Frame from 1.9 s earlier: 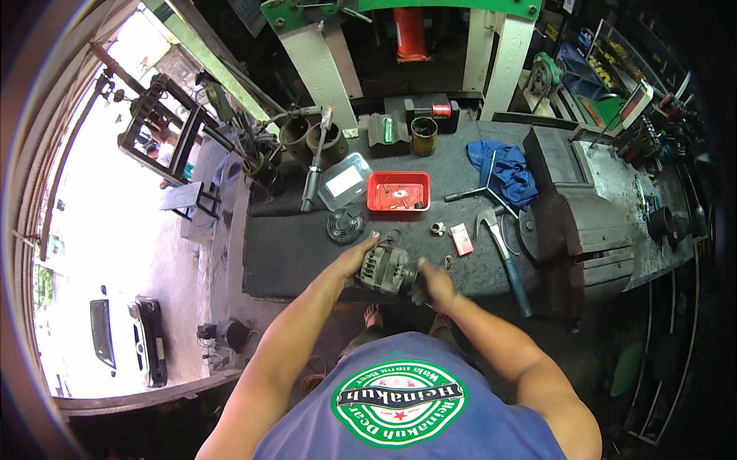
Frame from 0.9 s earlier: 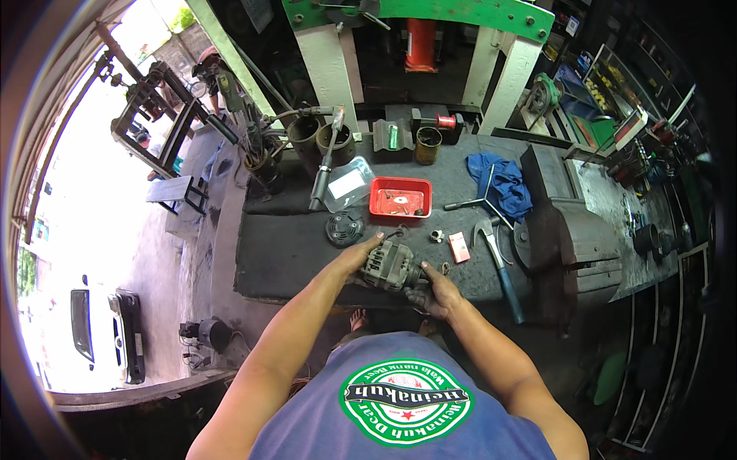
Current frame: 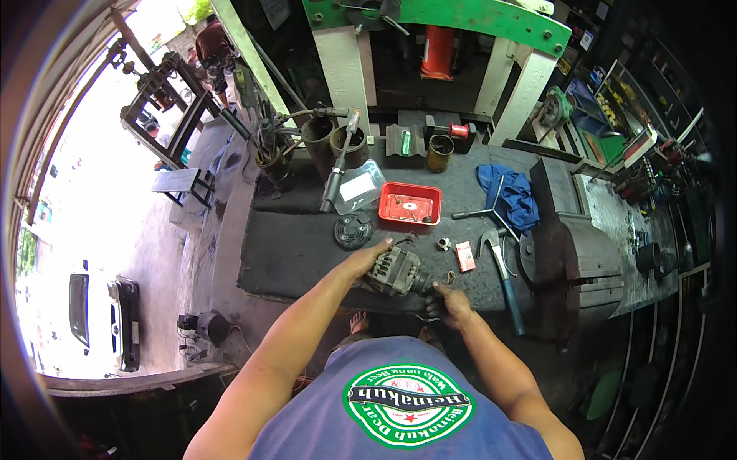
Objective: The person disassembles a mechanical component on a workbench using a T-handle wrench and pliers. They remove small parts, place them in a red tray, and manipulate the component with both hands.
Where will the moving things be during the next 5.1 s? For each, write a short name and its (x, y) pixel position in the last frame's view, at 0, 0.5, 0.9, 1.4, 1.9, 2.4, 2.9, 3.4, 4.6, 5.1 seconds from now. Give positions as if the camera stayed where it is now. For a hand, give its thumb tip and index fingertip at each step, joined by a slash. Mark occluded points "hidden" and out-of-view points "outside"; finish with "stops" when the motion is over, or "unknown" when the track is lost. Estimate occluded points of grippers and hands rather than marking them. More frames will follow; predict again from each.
small brown brush holder: (443, 244) (443, 244) (443, 244) (443, 244) (443, 244) (443, 244) (443, 244) (443, 244) (441, 239) (454, 286)
left hand: (391, 238)/(397, 258) (391, 238)/(398, 257) (392, 248)/(392, 257) (389, 255)/(386, 263) (387, 255)/(386, 262) (384, 260)/(381, 263) (380, 260)/(388, 265) (391, 283)/(384, 239) (329, 301)/(322, 274) (445, 309)/(450, 272)
right hand: (435, 283)/(427, 290) (419, 276)/(418, 270) (417, 282)/(426, 267) (437, 292)/(428, 314) (429, 276)/(419, 281) (423, 278)/(409, 298) (421, 274)/(420, 270) (411, 309)/(409, 300) (439, 247)/(445, 235) (460, 295)/(454, 284)

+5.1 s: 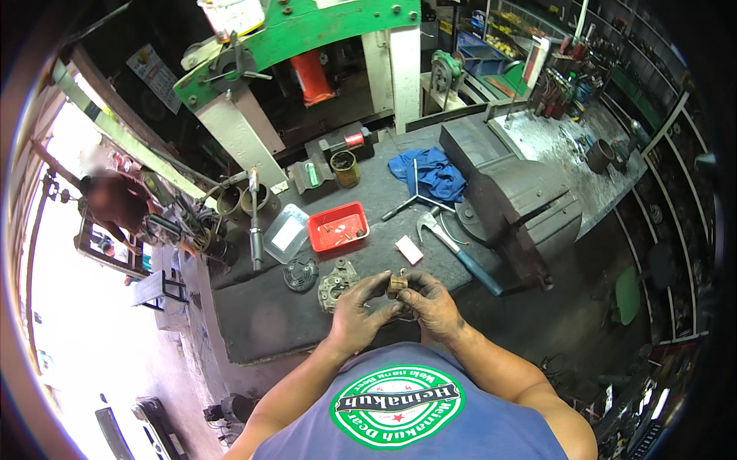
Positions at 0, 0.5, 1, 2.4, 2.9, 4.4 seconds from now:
small brown brush holder: (397, 284) (426, 300) (416, 312) (413, 322) (433, 328) (643, 314)
left hand: (396, 308)/(385, 275) (414, 301)/(421, 289) (403, 314)/(411, 304) (414, 339)/(412, 304) (425, 335)/(431, 315) (644, 314)/(647, 309)
right hand: (403, 291)/(397, 282) (444, 303)/(437, 286) (431, 314)/(423, 302) (422, 334)/(415, 322) (439, 350)/(447, 331) (610, 356)/(612, 354)

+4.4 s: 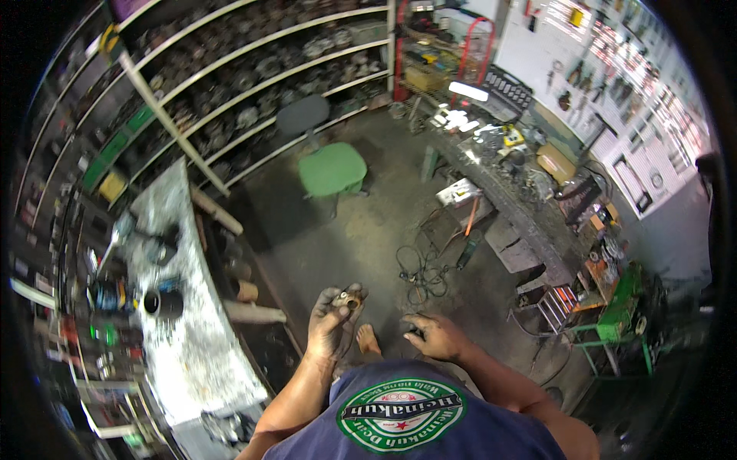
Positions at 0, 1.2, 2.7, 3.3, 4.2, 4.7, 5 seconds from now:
small brown brush holder: (347, 300) hidden hidden hidden (502, 201) (493, 276) (488, 362)
yellow-handled long-nose pliers: hidden (588, 80) (588, 80) (581, 82) (615, 54) (506, 197) (489, 254)
left hand: (347, 311)/(338, 293) (488, 242)/(486, 231) (488, 202)/(485, 203) (491, 200)/(480, 200) (506, 199)/(494, 200) (503, 282)/(477, 273) (500, 371)/(467, 365)
right hand: (407, 338)/(404, 319) (517, 277)/(515, 264) (578, 104)/(577, 104) (585, 72)/(587, 76) (616, 53)/(611, 46) (514, 185)/(510, 199) (508, 244)/(489, 265)

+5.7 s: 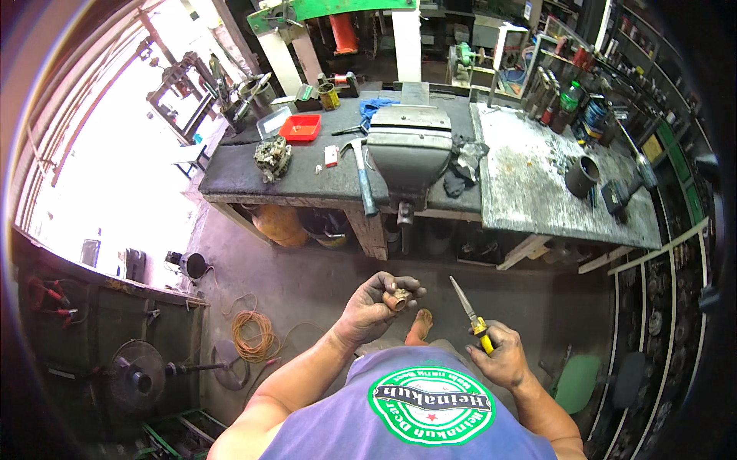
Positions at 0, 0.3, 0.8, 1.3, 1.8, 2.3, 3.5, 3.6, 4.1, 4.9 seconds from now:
small brown brush holder: (396, 299) (410, 248) (406, 195) (406, 166) (423, 154) (435, 192) (431, 186) (433, 180) (429, 187) (425, 186)
yellow-handled long-nose pliers: (477, 324) (486, 282) (467, 235) (456, 196) (474, 177) (486, 208) (483, 203) (483, 197) (481, 203) (477, 200)
left hand: (395, 309)/(392, 288) (411, 256)/(400, 237) (402, 208)/(405, 185) (403, 176)/(414, 161) (428, 159)/(431, 152) (440, 200)/(444, 187) (433, 194)/(438, 183) (436, 186)/(441, 179) (431, 189)/(435, 188) (437, 194)/(433, 186)
right hand: (469, 351)/(480, 338) (482, 305)/(484, 291) (470, 255)/(472, 248) (459, 205)/(451, 215) (489, 175)/(476, 197) (496, 208)/(487, 223) (492, 206)/(484, 221) (491, 201)/(485, 217) (491, 205)/(488, 222) (487, 205)/(477, 213)

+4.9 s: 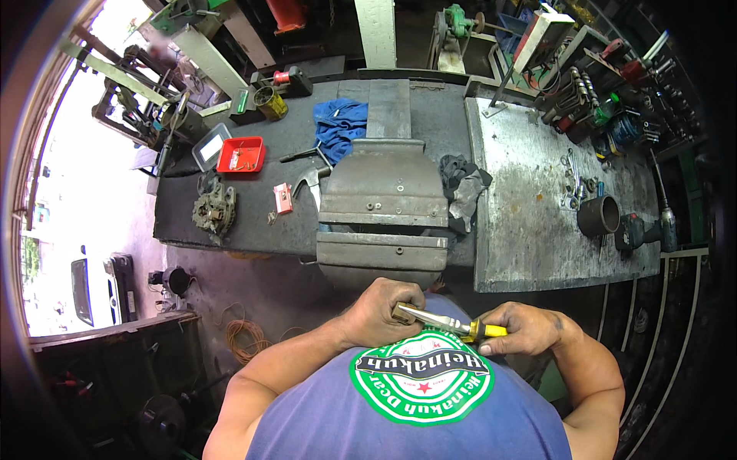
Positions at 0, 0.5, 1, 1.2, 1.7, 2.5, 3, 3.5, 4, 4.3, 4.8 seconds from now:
small brown brush holder: (403, 312) (402, 308) (377, 287) (372, 285) (399, 304) (413, 304) (422, 306) (421, 304) (423, 310) (427, 316) (429, 313)
yellow-handled long-nose pliers: (469, 329) (470, 326) (478, 314) (473, 305) (423, 268) (435, 279) (439, 279) (440, 279) (442, 273) stops
left hand: (418, 324)/(414, 313) (423, 322)/(415, 308) (382, 309)/(393, 280) (348, 291)/(384, 278) (401, 320)/(413, 270) (408, 311)/(409, 287) (415, 320)/(413, 297) (417, 322)/(414, 294) (421, 335)/(415, 308) (420, 335)/(424, 323) (421, 326)/(426, 319)
right hand: (477, 356)/(466, 343) (481, 356)/(472, 343) (493, 345)/(486, 333) (479, 337)/(476, 326) (408, 319)/(403, 295) (422, 318)/(424, 291) (427, 320)/(426, 299) (427, 319)/(429, 295) (427, 323)/(427, 294) (431, 327)/(425, 305) (433, 324)/(425, 302)

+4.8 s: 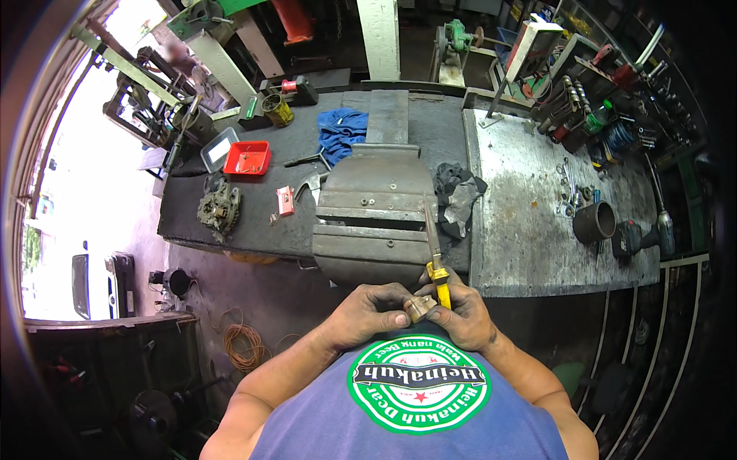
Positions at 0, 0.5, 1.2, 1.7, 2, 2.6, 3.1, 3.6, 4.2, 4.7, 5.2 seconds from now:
small brown brush holder: (419, 307) (419, 310) (418, 298) (423, 297) (426, 294) (424, 293) (424, 294) (429, 293) (428, 300) (426, 304) (425, 311)
yellow-handled long-nose pliers: (438, 269) (434, 278) (440, 263) (438, 267) (442, 264) (441, 266) (438, 266) (442, 267) (448, 271) (443, 276) (438, 285)
left hand: (411, 318)/(416, 314) (410, 309)/(417, 310) (410, 302)/(415, 300) (421, 310)/(417, 302) (419, 310)/(421, 297) (416, 306)/(421, 296) (415, 308)/(420, 295) (408, 317)/(422, 301) (420, 316)/(419, 295) (417, 318)/(418, 293) (420, 325)/(417, 302)
right hand: (423, 318)/(416, 297) (419, 326)/(416, 298) (431, 302)/(416, 287) (427, 313)/(418, 278) (418, 319)/(421, 285) (416, 316)/(418, 287) (415, 316)/(418, 286) (426, 315)/(422, 290) (433, 309)/(422, 293) (426, 314)/(422, 301) (428, 324)/(422, 308)

